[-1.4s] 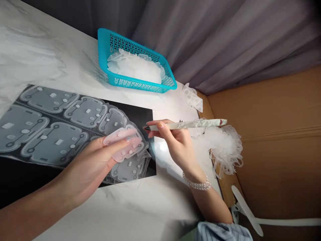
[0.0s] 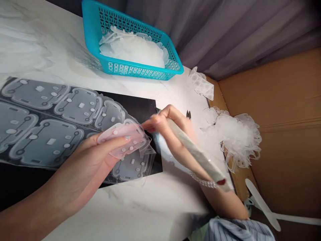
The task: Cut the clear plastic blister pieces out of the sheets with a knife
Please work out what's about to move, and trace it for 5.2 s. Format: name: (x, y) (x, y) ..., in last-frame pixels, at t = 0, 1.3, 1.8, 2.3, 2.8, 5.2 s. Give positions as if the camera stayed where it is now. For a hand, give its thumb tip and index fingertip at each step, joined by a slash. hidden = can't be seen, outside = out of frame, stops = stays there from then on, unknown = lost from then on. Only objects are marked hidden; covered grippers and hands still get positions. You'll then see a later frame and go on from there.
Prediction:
craft knife with white wrapped handle: (193, 151) (177, 140) (191, 153) (189, 148) (180, 135) hidden
clear plastic blister sheet: (68, 127) (70, 127) (66, 129) (65, 128) (67, 127) (51, 129)
clear plastic blister piece: (123, 139) (120, 147) (114, 139) (111, 137) (124, 151) (113, 186)
left hand: (134, 133)/(140, 124) (131, 139)/(132, 146) (126, 131)/(131, 135) (130, 138)/(125, 128) (133, 141)/(137, 145) unknown
right hand: (151, 116)/(163, 125) (147, 124)/(165, 124) (137, 145)/(165, 132) (144, 128)/(168, 130) (134, 124)/(158, 125) unknown

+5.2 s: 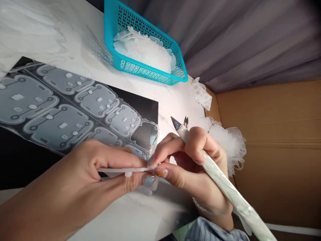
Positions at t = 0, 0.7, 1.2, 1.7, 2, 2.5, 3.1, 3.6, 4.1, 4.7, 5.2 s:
craft knife with white wrapped handle: (221, 179) (283, 172) (190, 161) (151, 145) (148, 155) (123, 182) (164, 120) (141, 174) (148, 140) (154, 228) (167, 138)
clear plastic blister sheet: (75, 114) (75, 114) (75, 114) (75, 114) (75, 114) (75, 114) (45, 111) (63, 114) (87, 135) (104, 130) (117, 130)
clear plastic blister piece: (125, 171) (255, 146) hidden hidden hidden hidden hidden hidden hidden hidden hidden
right hand: (156, 182)/(198, 162) (269, 145)/(266, 157) (165, 136)/(159, 121) (118, 135)/(122, 140) (115, 137)/(115, 141) (115, 146)/(110, 147) (133, 116)/(127, 111) (118, 158)/(107, 144) (139, 130)/(150, 130) (125, 181)/(144, 181) (159, 124)/(169, 131)

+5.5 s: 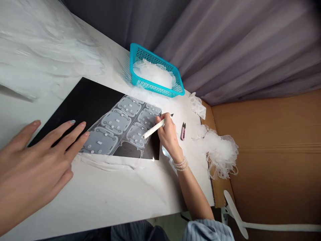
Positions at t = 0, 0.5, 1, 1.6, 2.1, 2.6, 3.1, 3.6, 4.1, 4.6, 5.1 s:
craft knife with white wrapped handle: (156, 127) (161, 155) (158, 167) (151, 182) (150, 176) (155, 166) (156, 167) (158, 162) (143, 178) (185, 118) (185, 128)
right hand: (157, 118)/(158, 121) (140, 152)/(135, 146) (137, 155)/(131, 148) (141, 159)/(131, 155) (139, 155)/(129, 147) (136, 153)/(130, 145) (137, 154)/(129, 146) (137, 152)/(130, 146) (139, 156)/(129, 148) (172, 111)/(167, 112) (163, 125)/(157, 125)

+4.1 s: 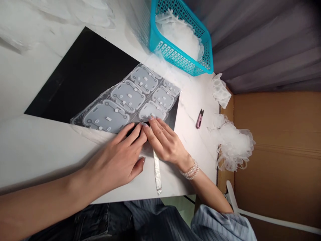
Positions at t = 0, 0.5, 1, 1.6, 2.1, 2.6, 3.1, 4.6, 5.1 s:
craft knife with white wrapped handle: (156, 163) (216, 102) (224, 115) (215, 110) (202, 115) (197, 118) (209, 124) (200, 125) (225, 92)
clear plastic blister sheet: (133, 101) (133, 103) (138, 97) (136, 100) (133, 101) (132, 101) (140, 100) hidden (118, 11)
left hand: (145, 154)/(146, 133) (144, 154)/(147, 132) (157, 132)/(161, 120) (163, 121)/(166, 125) (147, 139)/(150, 131) (152, 135)/(155, 120) (156, 119)/(158, 117) unknown
right hand: (152, 139)/(142, 129) (200, 91)/(191, 92) (192, 108)/(181, 106) (191, 105)/(179, 106) (179, 106)/(171, 104) (172, 109)/(169, 113) (187, 111)/(181, 114) (190, 111)/(170, 113) (209, 78)/(215, 87)

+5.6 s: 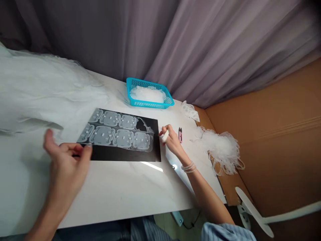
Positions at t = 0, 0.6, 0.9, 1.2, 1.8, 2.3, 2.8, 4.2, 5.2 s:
craft knife with white wrapped handle: (165, 136) (166, 144) (167, 154) (166, 157) (157, 173) (163, 162) (164, 158) (173, 114) (173, 130)
clear plastic blister piece: (142, 141) (142, 141) (142, 141) (142, 141) (142, 141) (142, 141) (142, 141) (158, 130) (143, 152)
left hand: (95, 148)/(60, 127) (146, 172)/(144, 152) (147, 173)/(144, 153) (147, 171)/(142, 152) (146, 173)/(140, 158) (149, 173)/(144, 152) (148, 172)/(144, 153) (150, 171)/(146, 152) (147, 143)/(149, 141)
right hand: (161, 128)/(163, 132) (149, 147)/(144, 149) (148, 153)/(142, 152) (146, 154)/(142, 152) (146, 159)/(140, 155) (149, 150)/(140, 146) (148, 154)/(138, 149) (164, 115)/(162, 115) (160, 131)/(160, 136)

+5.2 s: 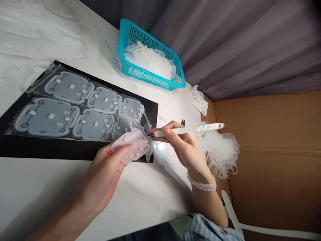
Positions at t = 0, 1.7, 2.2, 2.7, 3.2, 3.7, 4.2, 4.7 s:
craft knife with white wrapped handle: (186, 130) (208, 131) (156, 120) (161, 117) (161, 117) (162, 110) (165, 111) (154, 126)
clear plastic blister sheet: (85, 108) hidden (88, 110) (89, 112) (90, 111) (91, 111) (92, 113) (94, 116)
clear plastic blister piece: (130, 146) hidden (125, 148) (127, 148) (126, 148) (126, 150) (129, 154) (132, 168)
right hand: (164, 127)/(161, 135) (176, 118)/(162, 122) (142, 137)/(142, 144) (144, 136)/(145, 143) (149, 130)/(150, 139) (151, 127)/(153, 136) (154, 126)/(153, 135) (154, 136)/(153, 152)

